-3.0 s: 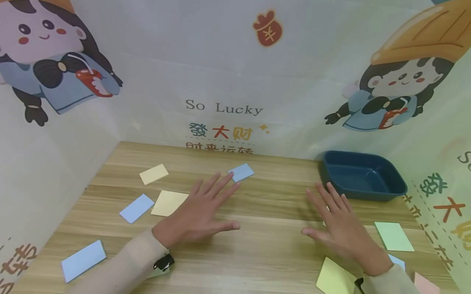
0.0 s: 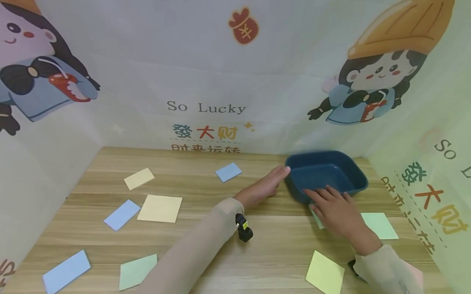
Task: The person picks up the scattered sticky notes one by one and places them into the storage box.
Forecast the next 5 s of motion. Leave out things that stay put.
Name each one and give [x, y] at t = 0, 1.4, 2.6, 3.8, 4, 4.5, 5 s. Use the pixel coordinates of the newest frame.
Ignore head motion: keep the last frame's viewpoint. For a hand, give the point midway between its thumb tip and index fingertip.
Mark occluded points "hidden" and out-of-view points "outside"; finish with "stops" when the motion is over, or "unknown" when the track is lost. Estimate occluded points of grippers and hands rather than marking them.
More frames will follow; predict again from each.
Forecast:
dark blue storage box: [326, 175] [297, 187] [274, 202] [259, 222] [256, 226] [250, 234] [244, 237]
left hand: [278, 164] [256, 182] [230, 194] [214, 209] [212, 211] [207, 213] [204, 212]
right hand: [297, 196] [278, 211] [295, 200] [281, 223] [280, 227] [279, 238] [276, 245]

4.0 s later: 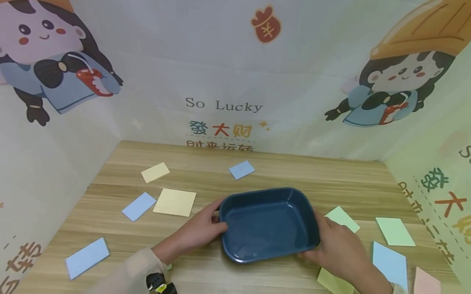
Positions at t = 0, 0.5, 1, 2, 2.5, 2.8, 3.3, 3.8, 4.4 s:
dark blue storage box: [269, 224] [262, 232] [257, 234] stops
left hand: [225, 207] [221, 209] [217, 208] [216, 207] [210, 214] [208, 226] [208, 227] stops
right hand: [292, 226] [291, 237] [288, 245] [286, 245] [287, 247] [298, 249] [327, 257] [334, 273] [329, 274]

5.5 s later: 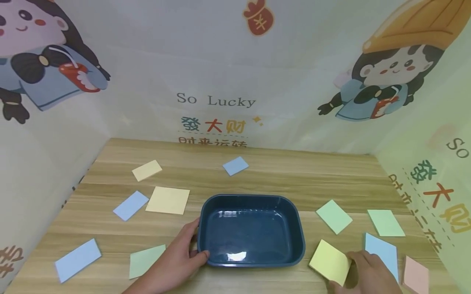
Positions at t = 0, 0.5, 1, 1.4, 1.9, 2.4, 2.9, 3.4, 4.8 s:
yellow square sticky note pad: [330, 262] [330, 251] [323, 234] [304, 226] [286, 224] [278, 222] [268, 218] [262, 217] [261, 225]
right hand: [325, 260] [328, 252] [323, 238] [305, 228] [287, 223] [278, 221] [270, 215] [265, 211] [263, 223]

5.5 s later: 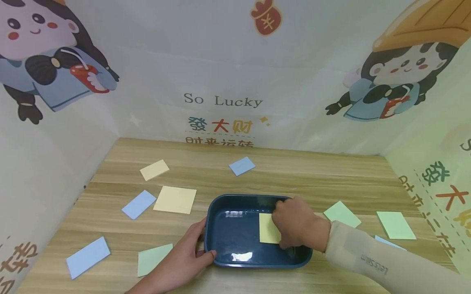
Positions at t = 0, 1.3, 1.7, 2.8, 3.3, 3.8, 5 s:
right hand: [276, 227] [281, 227] [279, 216] [331, 217] [336, 213] stops

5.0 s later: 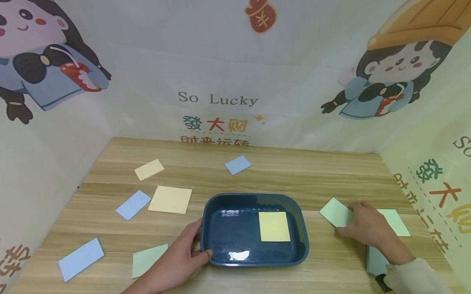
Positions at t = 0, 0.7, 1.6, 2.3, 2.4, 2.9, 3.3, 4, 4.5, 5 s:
light green square sticky note pad: [336, 213] [334, 211] [327, 206] [319, 202] [317, 202] [312, 199] [307, 199] [295, 198] [288, 200] [283, 203]
right hand: [330, 213] [327, 210] [321, 207] [314, 203] [313, 202] [309, 199] [304, 199] [294, 197] [288, 199] [281, 203]

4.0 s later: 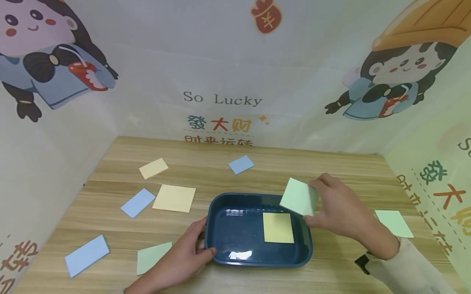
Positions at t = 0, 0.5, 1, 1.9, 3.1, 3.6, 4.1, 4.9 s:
light green square sticky note pad: [299, 198] [292, 200] [286, 203] [280, 214] [277, 226] stops
right hand: [297, 196] [291, 199] [284, 203] [279, 211] [279, 223] [278, 223] [280, 222] [305, 205]

